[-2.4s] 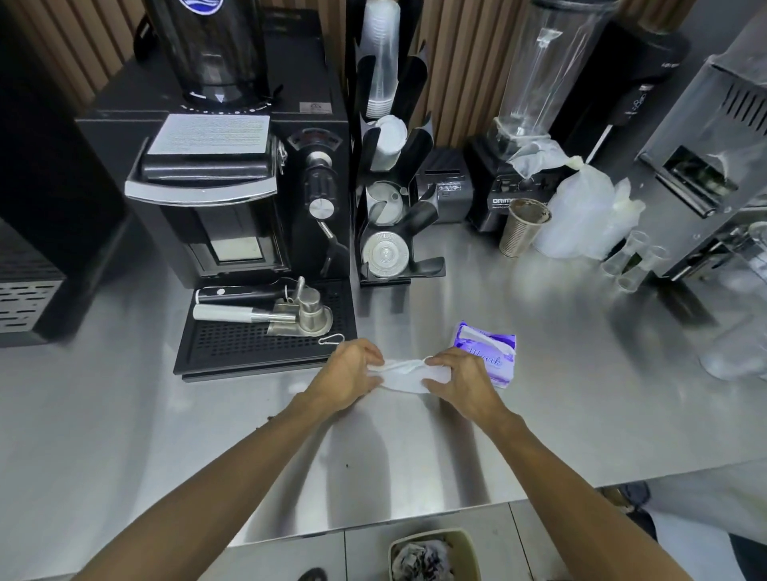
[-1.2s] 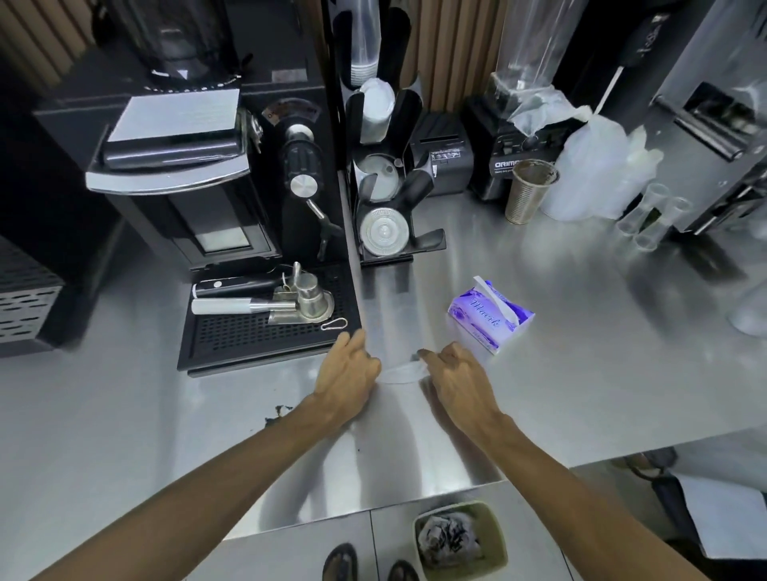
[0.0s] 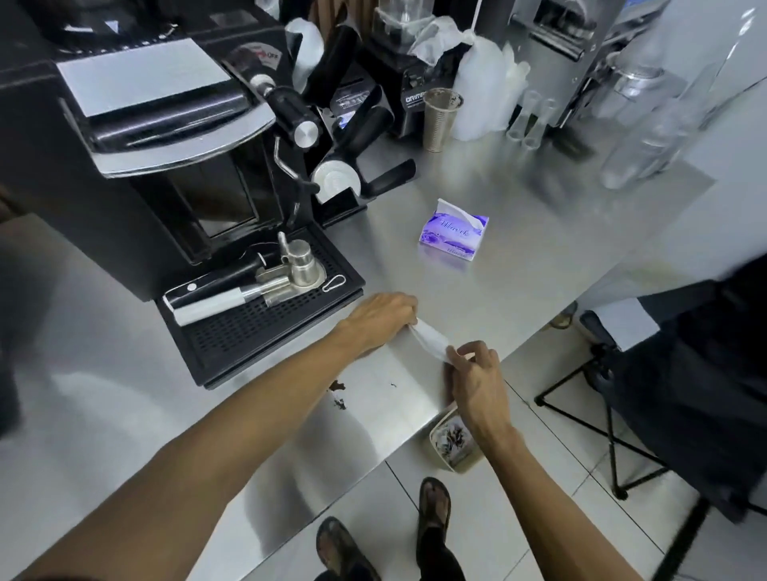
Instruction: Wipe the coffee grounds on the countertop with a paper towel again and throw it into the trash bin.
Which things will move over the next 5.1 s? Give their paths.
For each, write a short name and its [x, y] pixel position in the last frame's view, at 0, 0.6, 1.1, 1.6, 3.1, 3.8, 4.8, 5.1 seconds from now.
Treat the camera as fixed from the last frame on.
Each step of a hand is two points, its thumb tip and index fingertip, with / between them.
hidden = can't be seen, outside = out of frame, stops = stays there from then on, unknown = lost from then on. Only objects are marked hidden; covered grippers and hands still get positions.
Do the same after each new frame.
white paper towel: [431, 339] [333, 380] [315, 366] [311, 380] [300, 382] [300, 385] [306, 379] [346, 319]
left hand: [409, 328]/[403, 331] [283, 391]/[299, 385] [262, 383]/[286, 369] [267, 412]/[287, 398] [273, 426]/[287, 405] [273, 432]/[286, 408] [278, 417]/[290, 397] [307, 359]/[323, 338]
right hand: [462, 374]/[452, 359] [362, 413]/[353, 407] [335, 360]/[332, 366] [333, 373]/[335, 361] [347, 376]/[322, 376] [342, 378]/[320, 374] [342, 374]/[326, 371] [384, 310]/[366, 308]

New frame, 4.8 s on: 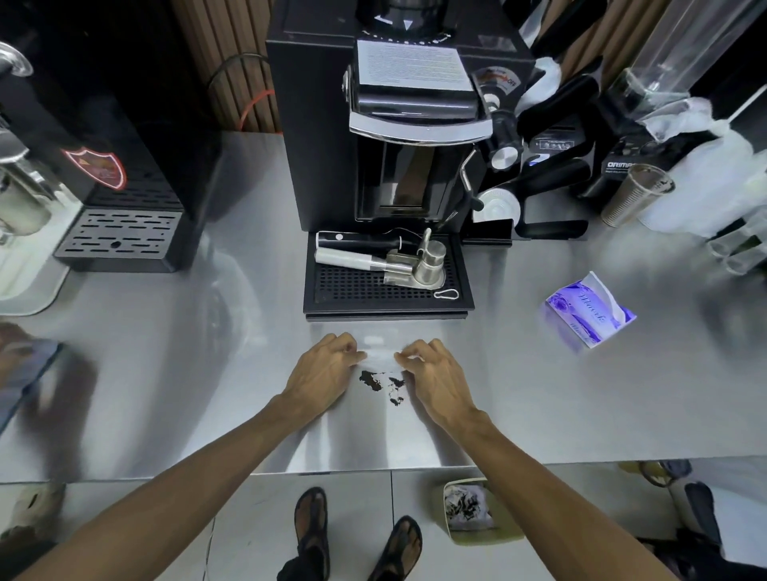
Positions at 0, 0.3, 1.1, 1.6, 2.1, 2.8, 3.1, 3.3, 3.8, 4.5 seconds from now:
white paper towel: [380, 358] [440, 330] [432, 327] [429, 324] [398, 324] [325, 330] [319, 335] [327, 349] [302, 339] [361, 330]
left hand: [342, 373]/[360, 364] [390, 342]/[411, 333] [375, 362]/[396, 342] [389, 356]/[395, 336] [363, 346]/[366, 330] [315, 338]/[306, 320] [308, 353]/[301, 340] [295, 358]/[297, 361] [285, 358]/[289, 355] [330, 344]/[335, 343]
right hand: [410, 373]/[399, 362] [477, 342]/[462, 331] [473, 338]/[466, 328] [464, 350]/[462, 333] [435, 340]/[431, 333] [359, 344]/[357, 330] [346, 343]/[339, 332] [355, 343]/[351, 342] [331, 346]/[321, 329] [398, 344]/[391, 330]

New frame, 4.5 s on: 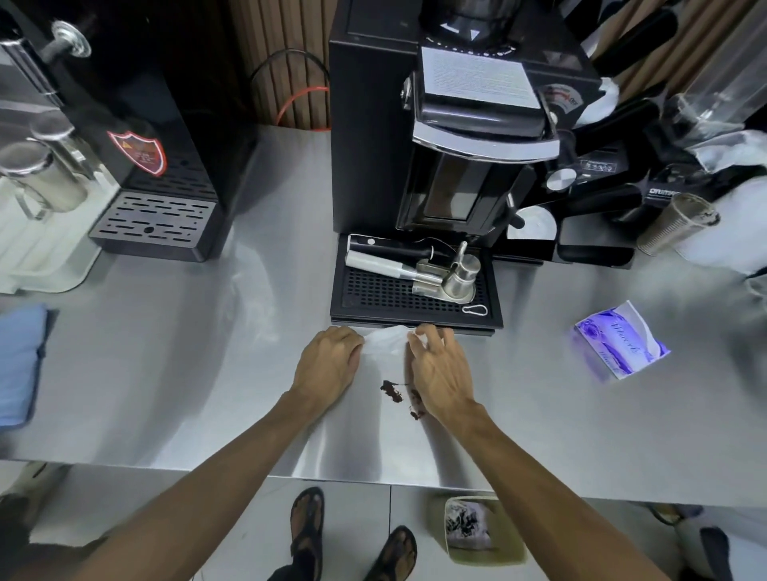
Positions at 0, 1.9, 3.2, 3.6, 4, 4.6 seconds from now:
white paper towel: [386, 339] [397, 358] [401, 405] [406, 414] [404, 406] [405, 404]
left hand: [354, 350]/[359, 349] [360, 365]/[371, 368] [397, 424]/[399, 424] [402, 419]/[406, 417] [400, 419]/[407, 383] [389, 406]/[408, 390]
right hand: [423, 356]/[416, 341] [425, 361]/[422, 356] [410, 419]/[412, 421] [400, 424]/[408, 418] [394, 425]/[407, 394] [399, 416]/[406, 408]

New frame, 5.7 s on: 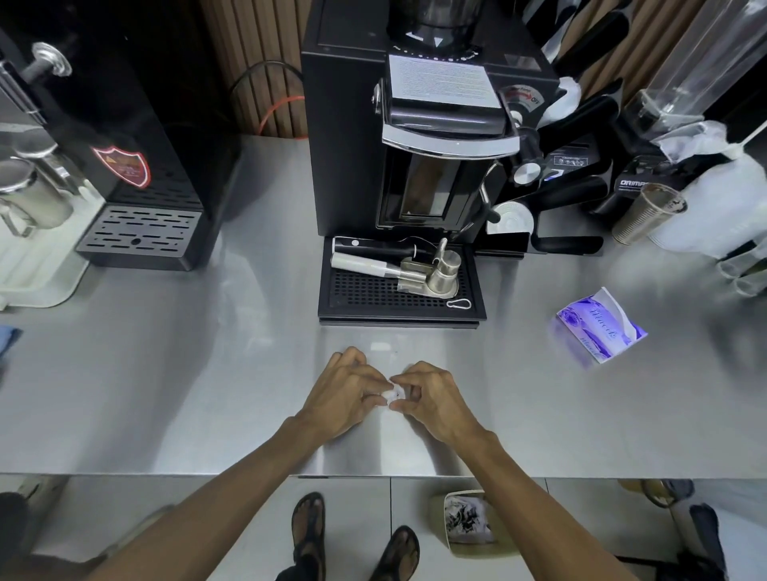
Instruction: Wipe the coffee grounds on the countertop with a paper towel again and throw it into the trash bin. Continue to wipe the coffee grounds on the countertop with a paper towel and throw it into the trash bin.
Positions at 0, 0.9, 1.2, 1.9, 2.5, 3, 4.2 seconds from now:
white paper towel: [393, 393] [390, 388] [388, 391] [514, 439] [600, 556] [493, 525] hidden
left hand: [389, 400]/[395, 390] [388, 396]/[388, 382] [384, 396]/[387, 392] [505, 443]/[509, 438] [596, 561]/[594, 555] [487, 531]/[488, 523] [656, 468]/[652, 454]
right hand: [389, 407]/[388, 382] [392, 395]/[390, 388] [396, 399]/[394, 384] [514, 449]/[516, 431] [600, 562]/[599, 551] [503, 537]/[500, 528] [681, 470]/[680, 467]

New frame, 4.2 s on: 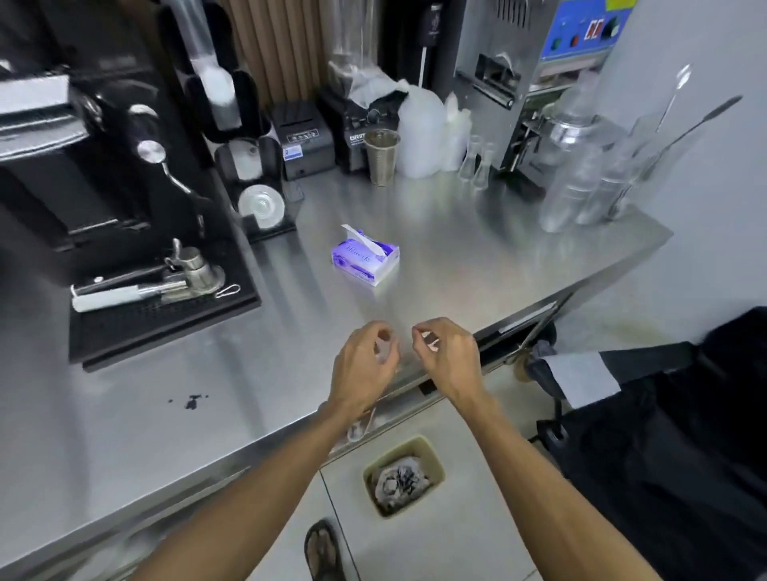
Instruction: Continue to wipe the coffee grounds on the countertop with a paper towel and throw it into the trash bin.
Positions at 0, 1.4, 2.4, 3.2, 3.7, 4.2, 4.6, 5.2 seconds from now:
white paper towel: hidden [337, 237] [237, 277] [128, 361] [140, 374] [148, 364] [160, 365] [178, 379]
purple tissue pack: [366, 259] [345, 279] [328, 282] stops
left hand: [396, 343]/[392, 334] [344, 308]/[329, 256] [207, 305]/[208, 294] [86, 390]/[81, 372] [106, 387]/[110, 386] [104, 389]/[118, 380] [120, 406]/[132, 394] [147, 413]/[154, 410]
right hand: [417, 335]/[417, 333] [349, 221]/[352, 230] [266, 258]/[261, 248] [171, 342]/[167, 326] [170, 359]/[177, 353] [180, 347]/[176, 345] [203, 356]/[191, 357] [214, 363]/[200, 367]

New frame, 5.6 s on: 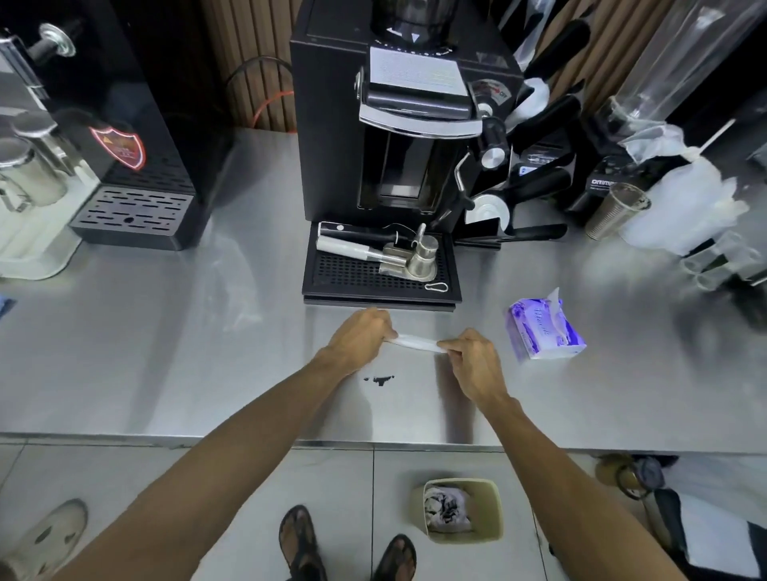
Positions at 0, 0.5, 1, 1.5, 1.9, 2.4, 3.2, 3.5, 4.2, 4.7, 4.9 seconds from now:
white paper towel: [417, 343] [393, 365] [374, 365] [374, 371] stops
left hand: [373, 337]/[390, 341] [365, 342]/[378, 347] [338, 354]/[355, 348] [344, 379]/[363, 366] [357, 386]/[358, 378] [364, 391]/[362, 384] [373, 382]/[374, 357] [373, 381]/[374, 360] [370, 383]/[370, 379] [371, 376]/[370, 369] [369, 377]/[370, 369]
right hand: [455, 352]/[443, 345] [410, 395]/[409, 398] [414, 378]/[399, 366] [396, 384]/[387, 372] [395, 396]/[384, 403] [380, 395]/[384, 395] [380, 380]/[378, 376] [375, 386]/[375, 361] [374, 378]/[369, 370] [379, 382]/[370, 372] [385, 379]/[374, 365]

